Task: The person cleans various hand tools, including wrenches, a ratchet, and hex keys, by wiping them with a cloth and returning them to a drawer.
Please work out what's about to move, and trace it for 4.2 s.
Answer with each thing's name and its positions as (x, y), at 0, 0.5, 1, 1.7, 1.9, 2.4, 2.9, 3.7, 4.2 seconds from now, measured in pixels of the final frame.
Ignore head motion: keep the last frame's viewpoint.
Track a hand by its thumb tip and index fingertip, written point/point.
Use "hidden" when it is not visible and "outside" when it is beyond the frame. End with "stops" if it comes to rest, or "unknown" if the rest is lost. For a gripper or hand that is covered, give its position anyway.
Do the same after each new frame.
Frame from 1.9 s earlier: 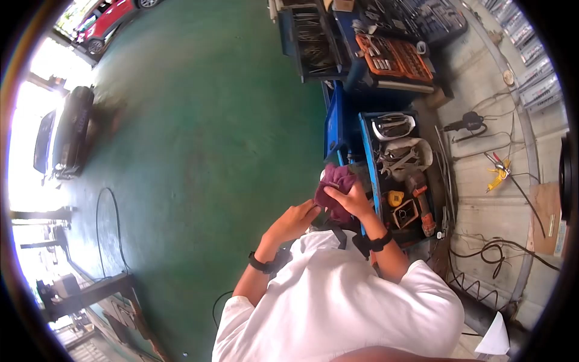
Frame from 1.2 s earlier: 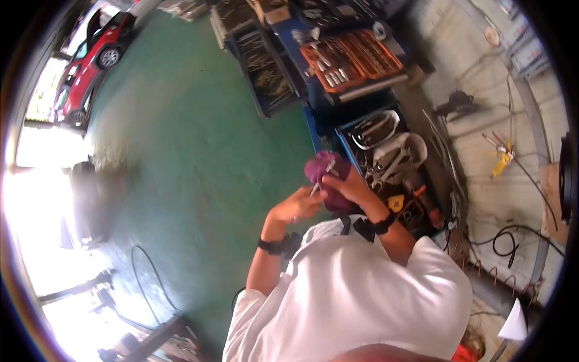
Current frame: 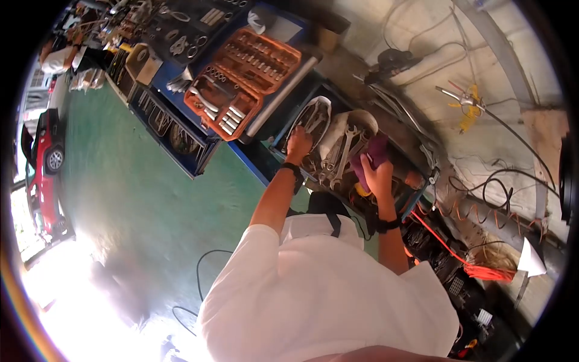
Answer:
purple cloth: (371, 158) (304, 176) (198, 191) (165, 193) (164, 193) (137, 183) (145, 187) (148, 234) (136, 244)
chrome ratchet with socket: (204, 102) (204, 102) (204, 102) (202, 95) (202, 96) (162, 157) (154, 178) (139, 227) (145, 252)
left hand: (308, 136)/(302, 130) (295, 163)/(298, 156) (189, 193)/(199, 179) (157, 195)/(162, 181) (156, 195)/(160, 182) (133, 192)/(133, 171) (144, 198)/(145, 180) (141, 237)/(145, 223) (142, 249)/(141, 242)
right hand: (363, 156)/(367, 156) (301, 177)/(308, 177) (186, 197)/(192, 189) (209, 108)/(211, 98) (213, 106)/(213, 96) (165, 158)/(167, 168) (157, 183)/(162, 195) (143, 235)/(145, 237) (155, 257)/(148, 245)

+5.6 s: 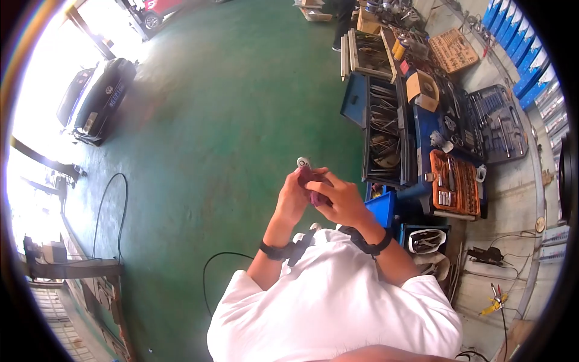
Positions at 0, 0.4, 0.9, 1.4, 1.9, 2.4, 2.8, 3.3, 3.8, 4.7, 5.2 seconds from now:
purple cloth: (314, 183) (334, 191) (343, 198) (350, 191) (345, 192) (340, 203) (317, 210) (328, 199) (343, 199) (326, 253) hidden
chrome ratchet with socket: (306, 169) (330, 165) (337, 171) (338, 169) (331, 179) (309, 178) (287, 190) (294, 200) (315, 203) (313, 237) (349, 230)
left hand: (298, 169)/(323, 171) (329, 165)/(338, 173) (336, 163)/(344, 169) (340, 164)/(347, 170) (327, 164)/(338, 176) (305, 156)/(309, 169) (287, 172)/(298, 185) (297, 183)/(310, 190) (331, 190)/(333, 202) (332, 226)/(331, 217) (368, 220)/(362, 216)
right hand: (314, 201)/(309, 186) (333, 211)/(327, 190) (344, 220)/(338, 201) (345, 211)/(348, 187) (341, 204)/(344, 187) (342, 203)/(343, 189) (320, 208)/(317, 192) (322, 207)/(324, 189) (340, 200)/(339, 188) (314, 247)/(299, 237) (338, 229)/(331, 221)

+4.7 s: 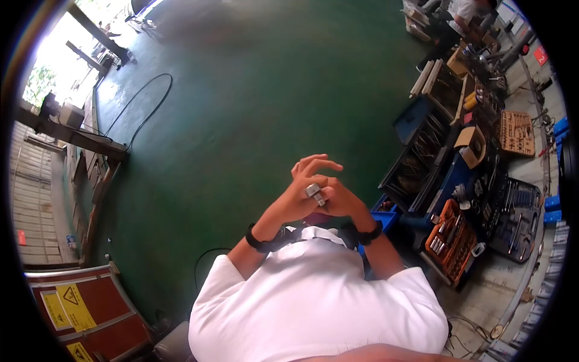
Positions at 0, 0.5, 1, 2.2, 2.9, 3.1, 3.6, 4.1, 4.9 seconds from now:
purple cloth: (317, 218) hidden hidden (417, 256) (395, 234) (389, 231) (403, 230) (400, 245) (418, 282)
chrome ratchet with socket: (316, 194) (347, 207) (371, 228) (423, 243) (409, 215) (402, 209) (418, 210) (423, 225) (444, 264)
left hand: (336, 192)/(339, 186) (367, 207)/(364, 202) (387, 236)/(379, 227) (434, 253)/(429, 252) (421, 231)/(418, 229) (420, 221)/(406, 221) (432, 218)/(416, 217) (428, 229)/(423, 233) (454, 265)/(441, 267)
right hand: (310, 207)/(303, 191) (338, 205)/(336, 194) (356, 214)/(358, 198) (409, 258)/(432, 242) (394, 235)/(399, 205) (387, 238)/(389, 216) (398, 231)/(407, 212) (392, 251)/(409, 233) (417, 279)/(431, 270)

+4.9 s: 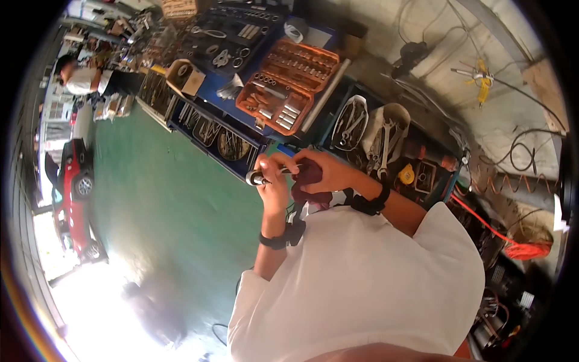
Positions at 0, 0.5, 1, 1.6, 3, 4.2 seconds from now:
purple cloth: (309, 184) (305, 176) (308, 159) (275, 139) (280, 131) (202, 154)
chrome ratchet with socket: (267, 176) (284, 134) (244, 110) (266, 101) (260, 99) (259, 99)
left hand: (265, 159)/(276, 170) (288, 128)/(301, 137) (236, 97)/(241, 109) (252, 93)/(267, 94) (242, 109)/(243, 108) (207, 165)/(199, 155)
right hand: (304, 190)/(293, 164) (295, 170)/(293, 156) (298, 153)/(303, 143) (260, 120)/(271, 118) (266, 114)/(272, 107) (244, 175)/(247, 169)

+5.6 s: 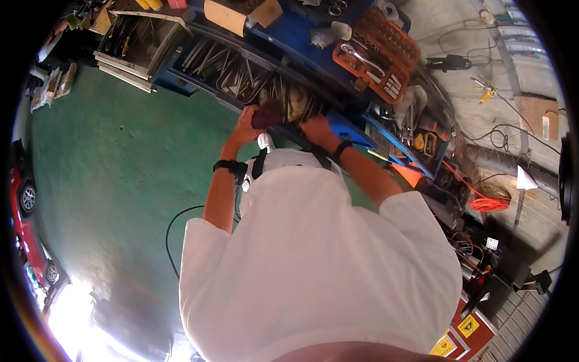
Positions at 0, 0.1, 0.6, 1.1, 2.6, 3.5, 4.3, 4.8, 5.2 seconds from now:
purple cloth: (268, 114) (268, 115) (264, 117) (288, 147) (319, 148) (331, 149) (343, 146) (348, 123) (334, 145)
L-shaped hex key wrench: hidden hidden hidden hidden (297, 154) (327, 122) (335, 156) (319, 156) hidden
left hand: (263, 127)/(259, 107) (263, 128)/(259, 108) (266, 122)/(259, 108) (276, 128)/(285, 130) (327, 153)/(317, 142) (352, 152)/(303, 147) (336, 164)/(322, 174) (304, 172)/(300, 185) (321, 160)/(315, 163)
right hand: (304, 130)/(304, 127) (304, 130)/(304, 127) (298, 131)/(295, 125) (323, 127)/(320, 130) (339, 157)/(335, 155) (327, 136)/(314, 131) (336, 147)/(333, 136) (347, 112)/(345, 87) (343, 151)/(321, 126)

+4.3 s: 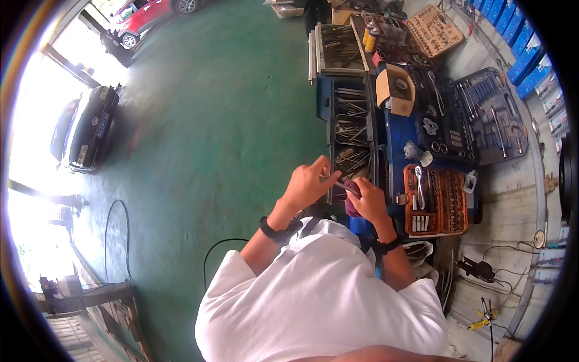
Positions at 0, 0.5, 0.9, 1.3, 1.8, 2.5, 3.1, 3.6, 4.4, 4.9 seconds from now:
purple cloth: (352, 197) (370, 183) (349, 178) (353, 194) (375, 176) (366, 196) (370, 190) (356, 199) (390, 167) (373, 176)
L-shaped hex key wrench: (342, 186) (336, 170) hidden hidden hidden hidden (347, 195) (371, 178) (408, 150) (392, 161)
left hand: (339, 176)/(326, 173) (320, 165)/(308, 169) (334, 170)/(329, 173) (345, 169)/(335, 173) (371, 185)/(358, 175) (360, 207)/(346, 197) (347, 200)/(331, 198) (349, 197)/(333, 194) (361, 189)/(348, 171) (349, 198)/(346, 186)
right hand: (348, 192)/(354, 184) (377, 171)/(391, 163) (349, 182)/(356, 164) (350, 213)/(355, 182) (367, 197)/(378, 168) (362, 212)/(367, 186) (370, 205)/(373, 181) (351, 214)/(355, 187) (386, 180)/(396, 155) (368, 186)/(380, 166)

